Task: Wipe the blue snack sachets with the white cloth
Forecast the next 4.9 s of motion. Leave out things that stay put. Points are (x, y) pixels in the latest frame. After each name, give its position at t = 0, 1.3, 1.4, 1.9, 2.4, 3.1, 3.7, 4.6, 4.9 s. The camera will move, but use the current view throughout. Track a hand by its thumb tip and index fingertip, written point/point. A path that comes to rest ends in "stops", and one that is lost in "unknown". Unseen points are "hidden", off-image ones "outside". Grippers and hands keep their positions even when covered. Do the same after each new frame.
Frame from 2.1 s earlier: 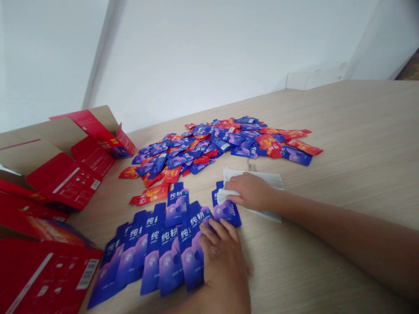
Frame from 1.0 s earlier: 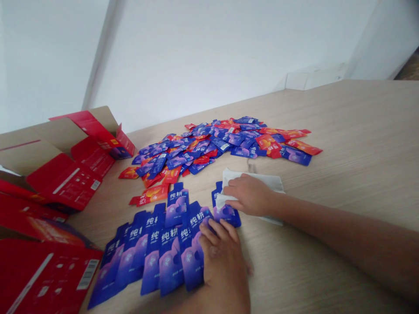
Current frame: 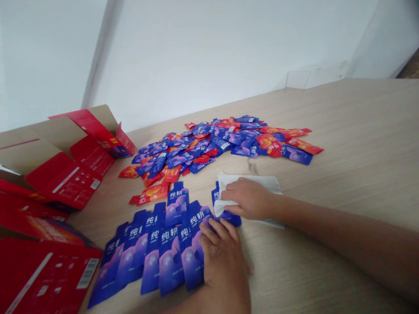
left hand: (235, 259)/(223, 222) (237, 261)/(222, 222) (236, 260)/(222, 222) (243, 264)/(223, 222) (244, 265)/(222, 222) (240, 263)/(223, 222) (240, 260)/(222, 222) (234, 258)/(221, 222) (239, 256)/(222, 223)

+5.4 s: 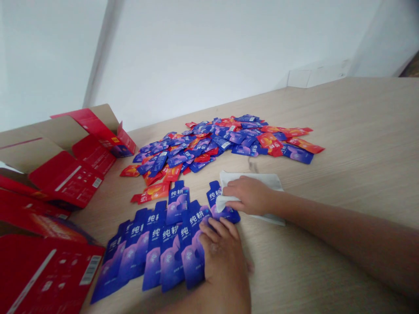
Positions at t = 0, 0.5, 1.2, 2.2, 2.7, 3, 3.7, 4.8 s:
left hand: (240, 262)/(223, 221) (239, 263)/(222, 220) (240, 261)/(222, 221) (238, 259)/(221, 221) (236, 254)/(221, 221) (238, 260)/(221, 221) (233, 251)/(220, 223) (240, 257)/(220, 222)
right hand: (228, 206)/(227, 200) (228, 204)/(227, 197) (228, 211)/(228, 205) (229, 209)/(228, 203) (228, 211)/(228, 205) (227, 206)/(227, 200) (228, 216)/(224, 208) (227, 207)/(225, 199)

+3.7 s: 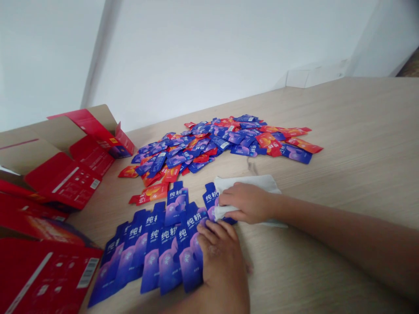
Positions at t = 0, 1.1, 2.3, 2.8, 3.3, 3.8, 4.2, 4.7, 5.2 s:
white cloth: (249, 198) (249, 195) (250, 195) (251, 190) (244, 194) (242, 194) (246, 189) (246, 189) (245, 193)
left hand: (232, 252)/(219, 224) (239, 258)/(219, 223) (238, 257)/(219, 222) (234, 256)/(219, 223) (232, 255)/(218, 224) (235, 253)/(220, 224) (235, 253)/(219, 223) (236, 249)/(219, 223) (237, 249)/(219, 223)
right hand: (227, 217)/(223, 209) (226, 208)/(224, 200) (226, 208)/(225, 200) (227, 198)/(225, 190) (230, 212)/(225, 211) (229, 209)/(222, 209) (229, 201)/(226, 200) (227, 194)/(220, 192) (232, 209)/(226, 209)

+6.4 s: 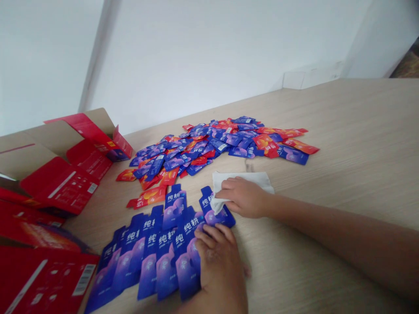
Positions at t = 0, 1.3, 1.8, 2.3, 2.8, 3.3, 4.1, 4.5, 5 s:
left hand: (230, 252)/(217, 227) (234, 259)/(216, 227) (235, 256)/(217, 227) (236, 257)/(217, 226) (239, 265)/(218, 228) (232, 251)/(216, 227) (233, 260)/(217, 227) (237, 260)/(218, 227) (232, 257)/(217, 227)
right hand: (225, 205)/(219, 202) (226, 205)/(220, 203) (226, 205)/(220, 203) (226, 205)/(220, 202) (226, 216)/(221, 215) (225, 204)/(221, 202) (226, 208)/(225, 207) stops

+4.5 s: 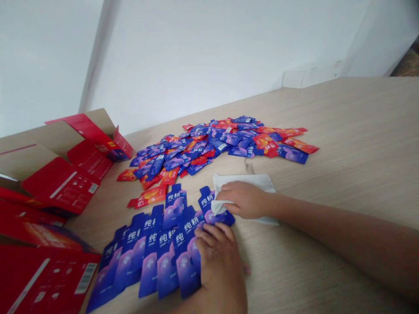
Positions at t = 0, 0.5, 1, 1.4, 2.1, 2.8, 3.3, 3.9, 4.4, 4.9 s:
left hand: (237, 259)/(218, 226) (231, 255)/(217, 226) (233, 256)/(217, 226) (232, 254)/(217, 226) (234, 259)/(216, 226) (233, 252)/(216, 226) (236, 257)/(218, 225) (229, 253)/(215, 226) stops
right hand: (225, 208)/(223, 207) (224, 207)/(222, 207) (225, 208)/(222, 206) (225, 208)/(222, 206) (226, 208)/(222, 206) (225, 208)/(221, 205) (225, 208)/(221, 205) (226, 203)/(223, 202) (233, 216)/(230, 217) (229, 211)/(227, 211)

